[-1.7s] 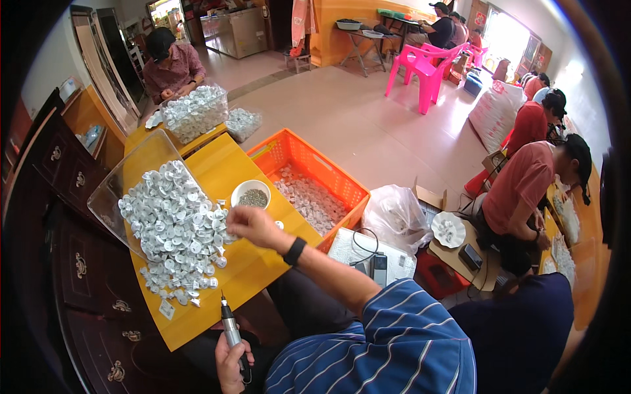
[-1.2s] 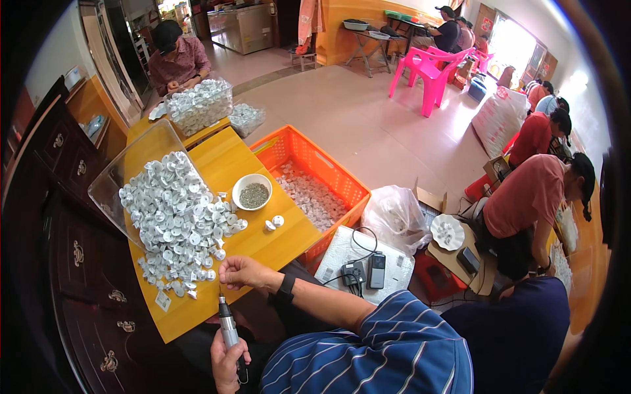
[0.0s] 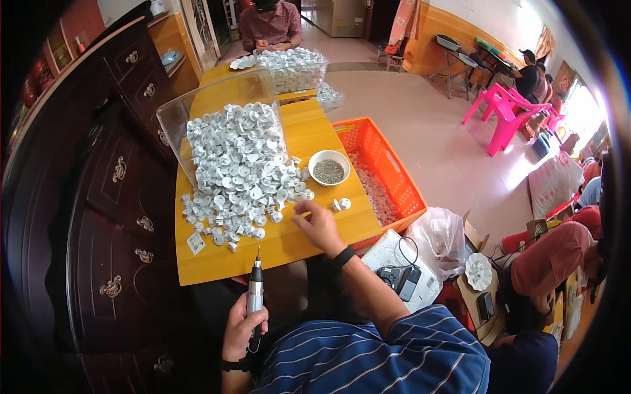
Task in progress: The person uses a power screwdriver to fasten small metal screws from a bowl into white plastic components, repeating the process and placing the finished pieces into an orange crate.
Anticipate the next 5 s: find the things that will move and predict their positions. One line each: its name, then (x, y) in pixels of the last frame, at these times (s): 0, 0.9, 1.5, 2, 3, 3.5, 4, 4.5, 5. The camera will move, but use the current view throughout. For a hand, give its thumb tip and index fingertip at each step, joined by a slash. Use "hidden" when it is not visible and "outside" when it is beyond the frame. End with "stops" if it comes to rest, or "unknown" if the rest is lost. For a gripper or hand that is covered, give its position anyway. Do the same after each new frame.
silver and black power screwdriver: (255, 295) (261, 292) (266, 291) (264, 290) (266, 289) (266, 289) (266, 288) (266, 286) (264, 294)
round white plastic component: hidden (290, 219) (281, 234) (279, 235) (276, 242) (276, 242) (276, 245) (278, 244) (314, 225)
left hand: (264, 312)/(263, 297) (273, 309)/(269, 297) (278, 306)/(274, 292) (277, 305)/(272, 292) (279, 303)/(274, 290) (279, 302)/(274, 291) (277, 301)/(275, 291) (275, 299)/(275, 292) (273, 305)/(272, 297)
right hand: (294, 218)/(296, 208) (290, 219)/(290, 214) (280, 237)/(275, 228) (277, 236)/(272, 233) (274, 242)/(270, 241) (273, 243)/(270, 242) (274, 246)/(271, 243) (275, 244)/(272, 242) (310, 230)/(312, 219)

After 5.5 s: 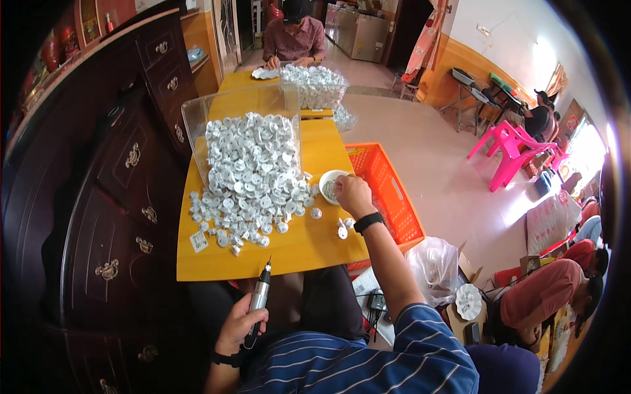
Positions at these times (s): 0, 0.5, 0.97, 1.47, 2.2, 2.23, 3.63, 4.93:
right hand: (337, 189)/(338, 185) (336, 189)/(336, 189) (333, 188)/(335, 186) (331, 185)/(334, 185) (280, 237)/(274, 244) (280, 237)/(273, 244) (268, 250)/(269, 251) (311, 221)/(314, 208)

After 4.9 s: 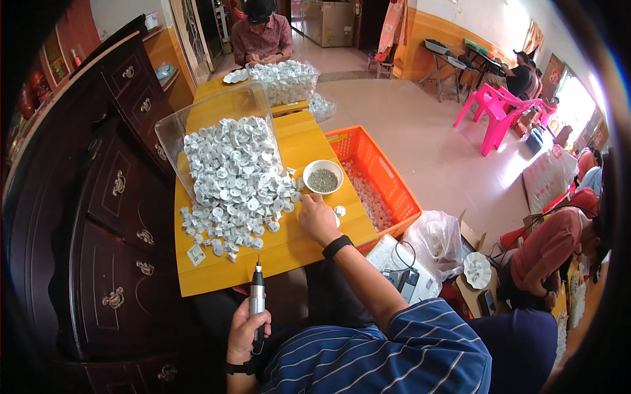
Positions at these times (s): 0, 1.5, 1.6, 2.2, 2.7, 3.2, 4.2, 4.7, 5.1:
round white plastic component: hidden (287, 228) (285, 232) (270, 255) stops
left hand: (264, 314)/(265, 298) (266, 313)/(265, 301) (269, 314)/(267, 301) (278, 315)/(273, 302) (276, 314)/(272, 303) unknown
right hand: (302, 214)/(304, 201) (287, 225)/(283, 222) (285, 229)/(281, 225) (270, 255)/(265, 250) (269, 255)/(264, 249) (270, 257)/(265, 248) stops

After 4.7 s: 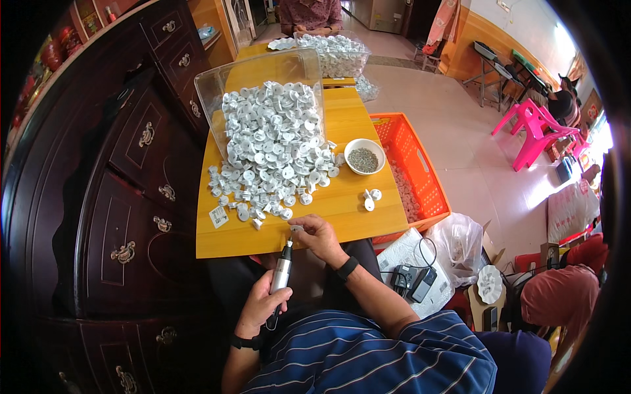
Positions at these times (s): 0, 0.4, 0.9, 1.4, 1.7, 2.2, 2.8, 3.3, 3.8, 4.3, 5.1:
silver and black power screwdriver: (281, 274) (280, 275) (279, 273) (274, 280) (266, 281) (255, 320) (252, 318) (251, 318) (251, 323) (264, 333) (265, 286)
round white plastic component: (296, 230) (296, 231) (294, 235) (317, 212) (332, 203) stops
left hand: (291, 290)/(289, 278) (289, 289)/(287, 279) (288, 286)/(287, 278) (282, 293)/(280, 284) (275, 296)/(275, 285) (264, 337)/(261, 317) (259, 334)/(251, 316) (260, 333)/(251, 311) (262, 337)/(250, 316) (277, 347)/(262, 328) (274, 301)/(268, 289)
right hand: (296, 234)/(291, 224) (297, 235)/(290, 225) (293, 238)/(288, 231) (316, 212)/(318, 208) (331, 202)/(332, 197) (332, 210)/(333, 207) (333, 218)/(334, 217) (337, 220)/(336, 218) (337, 212)/(336, 210) outside (269, 284)/(273, 281)

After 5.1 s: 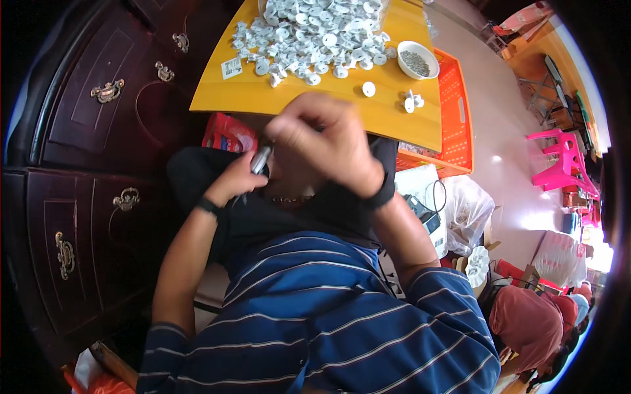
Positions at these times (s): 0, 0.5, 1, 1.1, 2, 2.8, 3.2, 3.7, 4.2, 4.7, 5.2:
silver and black power screwdriver: (260, 161) hidden hidden hidden (292, 134) hidden hidden (241, 161) (231, 196) (245, 188) (245, 190)
left hand: (264, 181)/(262, 166) (260, 136)/(258, 133) (271, 139)/(270, 139) (277, 142)/(276, 141) (293, 135)/(290, 137) (286, 177)/(284, 177) (257, 128)/(257, 128) (242, 174)/(243, 164) (221, 225)/(229, 194) (234, 220)/(241, 189) (238, 216)/(248, 189)
right hand: (277, 128)/(282, 128) (349, 106)/(350, 113) (361, 109)/(363, 120) (360, 111)/(364, 122) (356, 121)/(363, 126) (355, 129)/(356, 127) (345, 128)/(350, 129) (337, 107)/(340, 112) (296, 129)/(288, 128) (292, 131)/(283, 132) (283, 134)/(277, 124)

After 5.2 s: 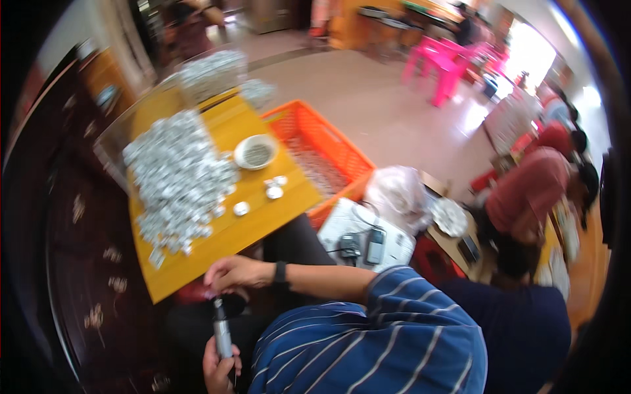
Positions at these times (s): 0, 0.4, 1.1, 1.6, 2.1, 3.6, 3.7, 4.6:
silver and black power screwdriver: (223, 337) (210, 319) (206, 306) (205, 314) (203, 317) (214, 326) (213, 327) (221, 326)
left hand: (231, 355)/(225, 334) (219, 341)/(219, 327) (212, 327)/(213, 313) (213, 335)/(213, 316) (202, 333)/(206, 313) (214, 339)/(216, 322) (214, 339)/(216, 322) (223, 338)/(225, 323)
right hand: (215, 288)/(208, 284) (201, 268)/(197, 260) (200, 258)/(198, 254) (198, 267)/(195, 262) (195, 269)/(192, 265) (205, 275)/(200, 274) (205, 274)/(201, 274) (214, 279)/(208, 279)

